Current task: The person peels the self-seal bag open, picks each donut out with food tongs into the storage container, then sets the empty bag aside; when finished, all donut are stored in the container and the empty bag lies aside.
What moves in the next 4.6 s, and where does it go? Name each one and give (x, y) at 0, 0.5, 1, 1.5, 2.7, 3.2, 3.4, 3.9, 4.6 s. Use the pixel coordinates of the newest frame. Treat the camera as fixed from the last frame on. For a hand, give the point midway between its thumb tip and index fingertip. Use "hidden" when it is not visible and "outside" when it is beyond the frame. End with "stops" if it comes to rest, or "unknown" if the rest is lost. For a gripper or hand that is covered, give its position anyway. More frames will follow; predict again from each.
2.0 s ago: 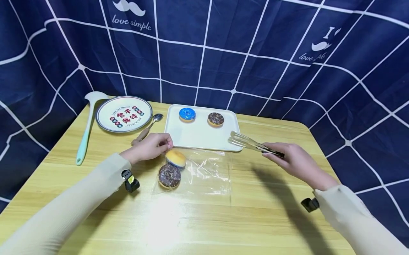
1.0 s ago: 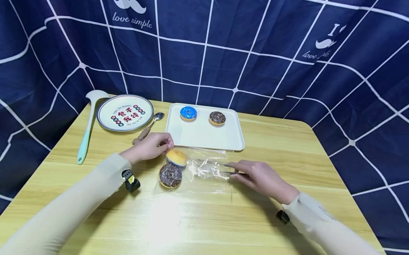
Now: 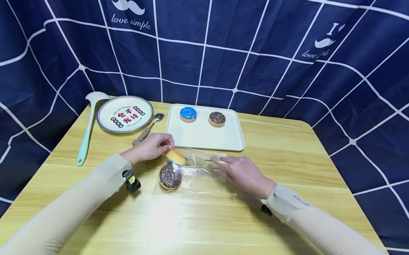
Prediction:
metal food tongs: (202, 163) (214, 165) (249, 168) (283, 158) (218, 142) (218, 139) (218, 139) (218, 136) (242, 140)
blue frosted donut: (176, 157) (185, 162) (216, 164) (247, 144) (188, 132) stops
right hand: (220, 166) (230, 168) (263, 170) (292, 162) (228, 147) (228, 145) (228, 144) (227, 141) (250, 144)

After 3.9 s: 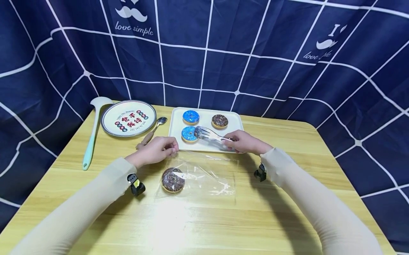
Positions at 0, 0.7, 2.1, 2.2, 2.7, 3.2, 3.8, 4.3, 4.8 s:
metal food tongs: (220, 138) (244, 142) (233, 176) (228, 177) (210, 177) (206, 179) (211, 177) (231, 175) (269, 177)
chocolate sprinkled donut: (173, 180) (173, 180) (173, 180) (173, 180) (173, 180) (171, 180) (179, 177) (196, 173) (230, 170)
right hand: (229, 144) (253, 146) (246, 184) (240, 183) (225, 186) (220, 187) (227, 186) (244, 184) (283, 185)

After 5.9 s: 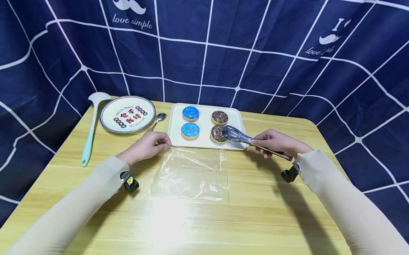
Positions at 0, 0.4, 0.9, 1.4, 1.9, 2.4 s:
metal food tongs: (251, 142) (251, 142) (261, 140) (279, 134) (284, 139) (284, 139)
left hand: (173, 146) (174, 147) (179, 141) (192, 167) (191, 172) (191, 173)
right hand: (260, 147) (257, 148) (267, 144) (289, 140) (296, 147) (296, 150)

